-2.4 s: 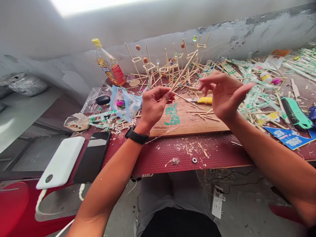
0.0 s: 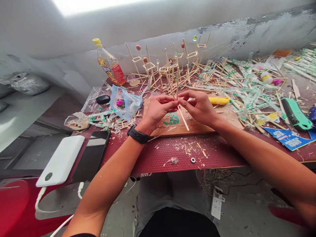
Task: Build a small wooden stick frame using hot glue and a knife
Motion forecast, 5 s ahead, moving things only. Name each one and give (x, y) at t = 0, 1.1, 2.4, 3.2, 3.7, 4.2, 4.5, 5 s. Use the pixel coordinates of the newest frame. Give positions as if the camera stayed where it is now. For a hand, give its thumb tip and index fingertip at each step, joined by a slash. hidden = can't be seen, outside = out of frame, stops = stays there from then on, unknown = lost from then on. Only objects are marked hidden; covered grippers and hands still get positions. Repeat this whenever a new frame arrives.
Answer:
wooden stick frame: (178, 99) (180, 99) (176, 100) (186, 107) (185, 109) (196, 94) (198, 96) (199, 97)
left hand: (185, 103)/(177, 102) (180, 104)/(180, 102) (180, 100)/(177, 97) (184, 97)/(184, 92) (185, 98)/(187, 94) (182, 96)/(184, 90) (187, 100)/(188, 98) (186, 100)/(186, 96)
right hand: (176, 101)/(176, 100) (179, 101)/(182, 103) (185, 98)/(182, 96) (184, 97)/(184, 96) (185, 97)/(183, 101) (180, 100)/(177, 97) (184, 97)/(182, 100) (183, 98)/(181, 99)

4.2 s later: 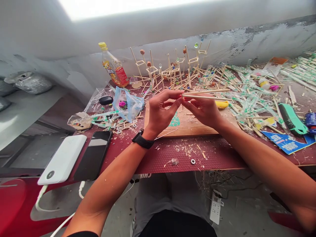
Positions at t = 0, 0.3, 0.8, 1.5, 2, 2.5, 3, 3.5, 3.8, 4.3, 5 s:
wooden stick frame: (197, 97) (199, 99) (200, 100) (199, 103) (186, 87) (177, 109) (176, 107) (179, 102) (178, 113) (184, 120) (176, 106)
left hand: (184, 99)/(185, 94) (188, 103)/(190, 101) (187, 103)/(188, 99) (187, 105)/(188, 99) (178, 100)/(179, 97) (181, 101)/(178, 97) (180, 103)/(179, 100) (181, 105)/(179, 101) (181, 103)/(181, 107) (184, 115)/(181, 116) (179, 107)/(176, 106)
right hand: (182, 103)/(179, 100) (185, 100)/(183, 103) (185, 101)/(183, 102) (187, 101)/(183, 103) (188, 100)/(186, 102) (189, 100)/(187, 104) (187, 103)/(188, 107) (187, 105)/(189, 109) (186, 109)/(187, 112) (230, 67)/(214, 83) (184, 115)/(186, 118)

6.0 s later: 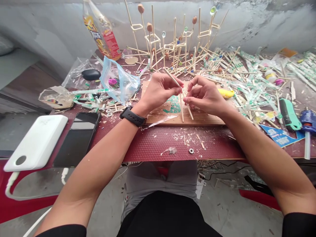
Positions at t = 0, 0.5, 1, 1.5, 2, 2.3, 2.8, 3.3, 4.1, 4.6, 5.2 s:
wooden stick frame: (182, 93) (183, 94) (185, 94) (182, 88) (181, 85) (184, 86) (185, 87) (184, 87) (183, 87) (182, 85) (186, 87)
left hand: (188, 90)/(182, 90) (180, 93)/(182, 88) (177, 92)/(178, 94) (177, 95)/(176, 98) (176, 91)/(177, 94) (180, 92)/(180, 96) (180, 93)/(178, 98) (178, 93)/(178, 99) (179, 96)/(178, 98) (179, 93)/(178, 99) (179, 94)/(181, 100)
right hand: (181, 103)/(191, 91) (185, 97)/(192, 90) (188, 94)/(187, 93) (189, 95)/(185, 99) (188, 96)/(188, 98) (185, 98)/(187, 99) (186, 95)/(187, 100) (187, 96)/(187, 101) (187, 95)/(189, 100) (188, 96)/(190, 99) (185, 98)/(188, 101)

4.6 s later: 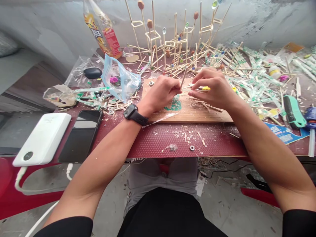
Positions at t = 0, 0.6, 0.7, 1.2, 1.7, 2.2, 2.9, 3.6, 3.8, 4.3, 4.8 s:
wooden stick frame: (183, 82) (187, 84) (186, 82) (181, 72) (178, 71) (191, 82) (183, 82) (184, 84) (186, 85) (187, 84) (187, 63)
left hand: (180, 90)/(178, 96) (180, 91)/(181, 98) (179, 90)/(179, 96) (167, 77)/(167, 80) (173, 82)/(173, 86) (182, 85)/(183, 90) (182, 85)/(180, 83) (185, 90)/(182, 89) (184, 91)/(184, 87) (184, 89)/(182, 85) (180, 75)/(176, 74)
right hand: (189, 93)/(191, 96) (186, 96)/(189, 98) (188, 94)/(189, 95) (212, 73)/(212, 74) unknown

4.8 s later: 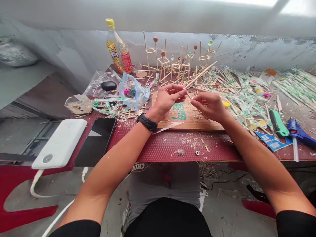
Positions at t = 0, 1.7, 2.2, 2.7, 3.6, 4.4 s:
wooden stick frame: (193, 82) (193, 97) (196, 93) (193, 84) (186, 74) (187, 73)
blue hot glue gun: (297, 130) (306, 131) hidden hidden (213, 110) (214, 111)
left hand: (186, 91)/(184, 90) (188, 89)/(192, 86) (189, 88)/(192, 89) (185, 88)/(188, 89) (195, 94)/(196, 95) (196, 94)/(196, 93)
right hand: (191, 102)/(194, 106) (292, 135)/(314, 135) unknown

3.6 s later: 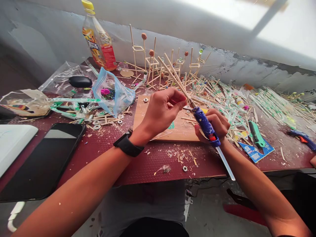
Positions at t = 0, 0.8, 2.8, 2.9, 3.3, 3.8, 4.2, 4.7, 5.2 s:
wooden stick frame: (177, 80) (178, 79) (183, 87) (182, 86) (181, 93) (178, 95) (180, 97) (180, 99) (185, 98)
blue hot glue gun: (205, 124) (206, 125) (282, 142) (280, 141) (273, 139) stops
left hand: (185, 103)/(186, 104) (186, 103)/(187, 102) (183, 107)/(184, 109) (180, 107)/(182, 109) (171, 109)/(173, 113) (169, 111)/(171, 115) (171, 112)/(173, 115) (172, 113)/(173, 115) (172, 113)/(176, 117)
right hand: (195, 123)/(202, 126) (196, 123)/(205, 127) (270, 144)/(286, 146) unknown

